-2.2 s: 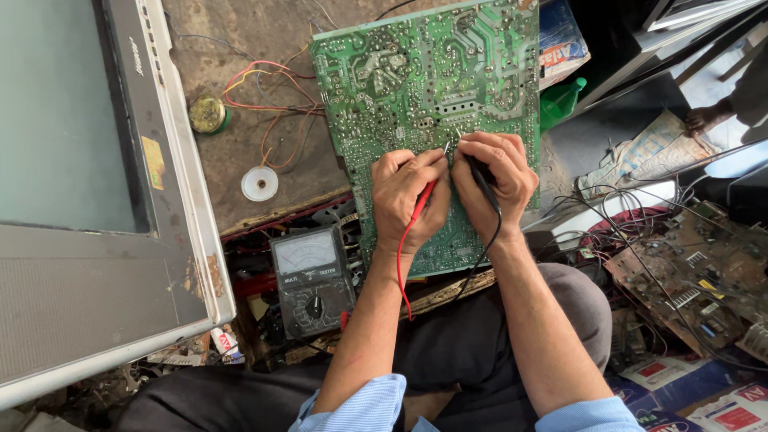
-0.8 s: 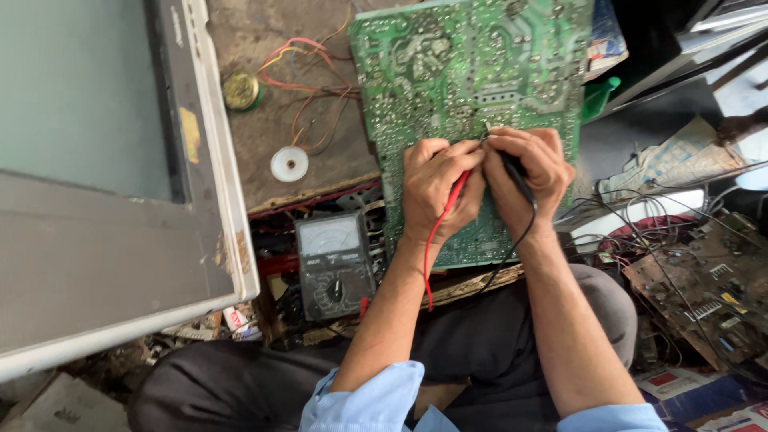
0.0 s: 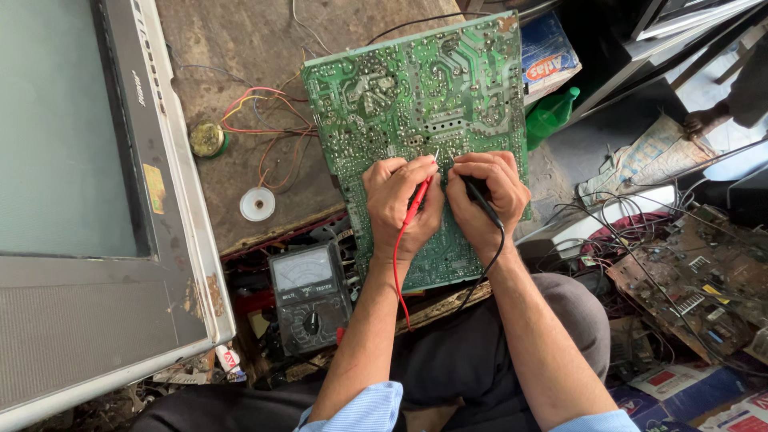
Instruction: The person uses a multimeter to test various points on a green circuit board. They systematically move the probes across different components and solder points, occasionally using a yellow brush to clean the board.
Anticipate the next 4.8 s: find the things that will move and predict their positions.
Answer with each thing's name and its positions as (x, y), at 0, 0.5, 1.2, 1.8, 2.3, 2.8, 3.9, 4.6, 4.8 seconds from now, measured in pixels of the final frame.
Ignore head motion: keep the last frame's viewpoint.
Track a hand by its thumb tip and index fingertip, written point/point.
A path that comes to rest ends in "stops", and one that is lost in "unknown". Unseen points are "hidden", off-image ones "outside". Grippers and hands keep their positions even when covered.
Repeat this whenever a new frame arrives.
red multimeter probe: (420, 196) (419, 193) (417, 195) (414, 197) (412, 195) hidden (391, 186) stops
black multimeter probe: (480, 199) (478, 199) (473, 198) (471, 199) (469, 199) (468, 197) (469, 180) (442, 178) (438, 176)
right hand: (453, 170)/(459, 168) (449, 174)/(454, 173) (446, 176)/(449, 173) (442, 177)/(443, 177) (440, 178)/(441, 176) (441, 176)/(441, 172) (452, 165)/(461, 157) (430, 171)/(432, 159) (424, 171)/(428, 158)

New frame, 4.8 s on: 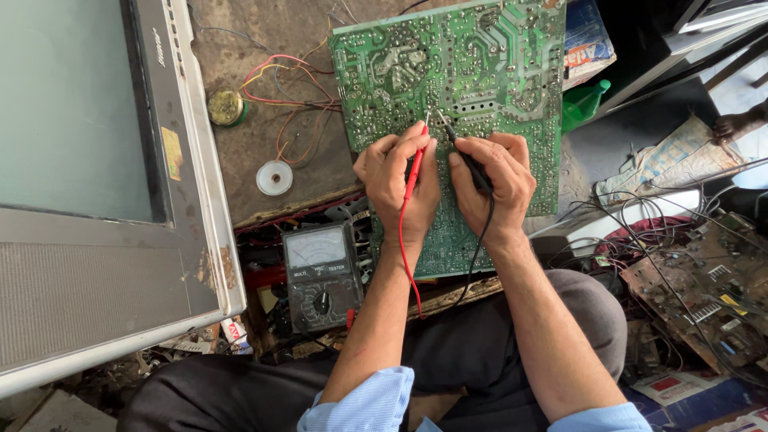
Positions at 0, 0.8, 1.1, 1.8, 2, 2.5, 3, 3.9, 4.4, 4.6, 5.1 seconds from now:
red multimeter probe: (416, 162) (417, 165) (416, 165) (420, 156) (421, 155) (420, 157) (417, 278) (422, 295) stops
black multimeter probe: (469, 161) (458, 159) (457, 157) (471, 161) (474, 162) (466, 163) (505, 165) (475, 152) stops
left hand: (436, 145)/(426, 137) (433, 149)/(426, 144) (433, 148)/(427, 143) (438, 138)/(425, 119) (440, 138)/(424, 120) (439, 139)/(423, 121) (435, 252)/(426, 245) (435, 277)/(432, 270) stops
right hand: (454, 155)/(461, 141) (442, 157)/(444, 138) (441, 158)/(445, 138) (459, 154)/(465, 139) (461, 158)/(463, 141) (451, 163)/(451, 145) (485, 153)/(493, 141) (456, 139)/(460, 136) stops

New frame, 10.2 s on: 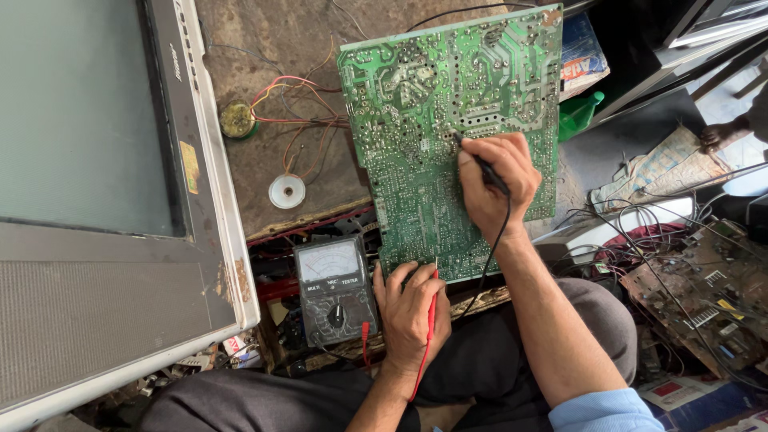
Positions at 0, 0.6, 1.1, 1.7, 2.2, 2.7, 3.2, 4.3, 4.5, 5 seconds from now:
black multimeter probe: (485, 168) (478, 174) (482, 177) (494, 181) (488, 170) (483, 167) (480, 165) (484, 167) (484, 166) (495, 185)
right hand: (466, 150)/(468, 143) (456, 156)/(456, 149) (458, 161)/(456, 153) (467, 168)/(467, 161) (468, 152)/(468, 145) (465, 151)/(465, 144) (462, 151)/(464, 142) (468, 154)/(467, 148) (470, 154)/(468, 147) (479, 169)/(482, 163)

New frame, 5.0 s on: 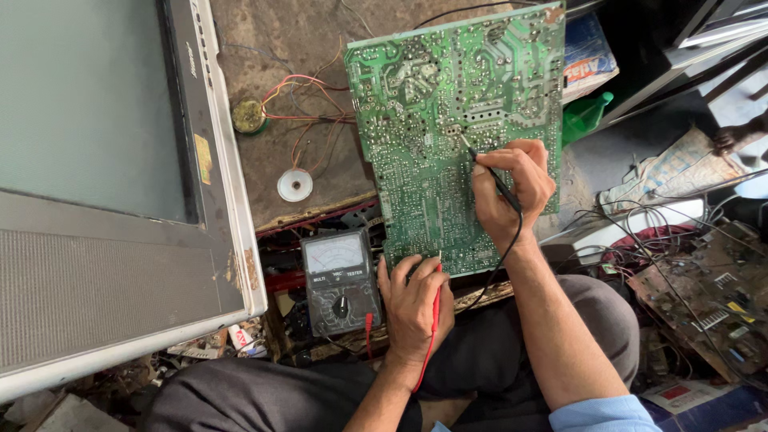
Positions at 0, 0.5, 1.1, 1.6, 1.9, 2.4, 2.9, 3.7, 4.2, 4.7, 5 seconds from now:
red multimeter probe: (437, 300) (438, 301) (438, 299) (439, 299) (439, 299) (438, 301) (437, 301) (435, 301) (434, 299) (434, 301) (425, 316)
black multimeter probe: (496, 180) (490, 187) (518, 187) (505, 192) (511, 174) (508, 185) (503, 179) (508, 181) (509, 182) (505, 185) (498, 195)
left hand: (445, 283)/(444, 275) (447, 282)/(445, 274) (447, 281)/(446, 273) (447, 282)/(447, 272) (447, 283)/(445, 273) (447, 284)/(445, 276) (445, 284)/(444, 276) (444, 283)/(443, 275) (443, 283)/(442, 276) (442, 284)/(441, 276) (430, 287)/(428, 282)
right hand: (480, 164)/(483, 158) (480, 164)/(483, 165) (499, 174)/(500, 171) (493, 179)/(499, 167) (492, 165)/(504, 152) (490, 168)/(494, 166) (487, 165)/(491, 160) (490, 164)/(493, 158) (489, 163)/(491, 157) (486, 168)/(488, 164) (476, 177)/(475, 172)

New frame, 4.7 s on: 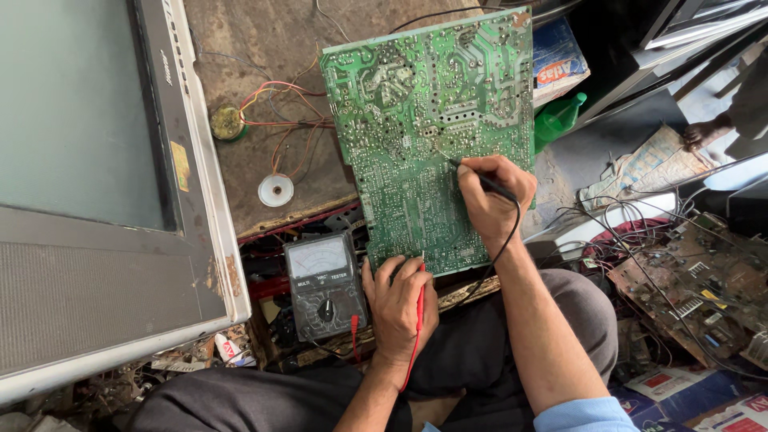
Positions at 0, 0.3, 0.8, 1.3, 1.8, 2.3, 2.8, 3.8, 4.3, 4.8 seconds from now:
red multimeter probe: (421, 299) (414, 315) (374, 289) (395, 304) (420, 300) stops
black multimeter probe: (484, 181) (477, 190) (451, 183) (461, 185) (479, 187) (473, 185) (478, 187) (479, 181) (478, 174) (478, 168)
left hand: (429, 282)/(427, 274) (417, 286)/(415, 281) (383, 277)/(378, 275) (403, 277)/(401, 275) (428, 283)/(426, 273) stops
right hand: (464, 165)/(466, 161) (454, 174)/(453, 169) (432, 171)/(437, 164) (438, 175)/(440, 166) (457, 168)/(461, 164) (453, 164)/(456, 164) (458, 164)/(463, 166) (458, 160)/(462, 157) (461, 157)/(462, 152) (454, 160)/(462, 148)

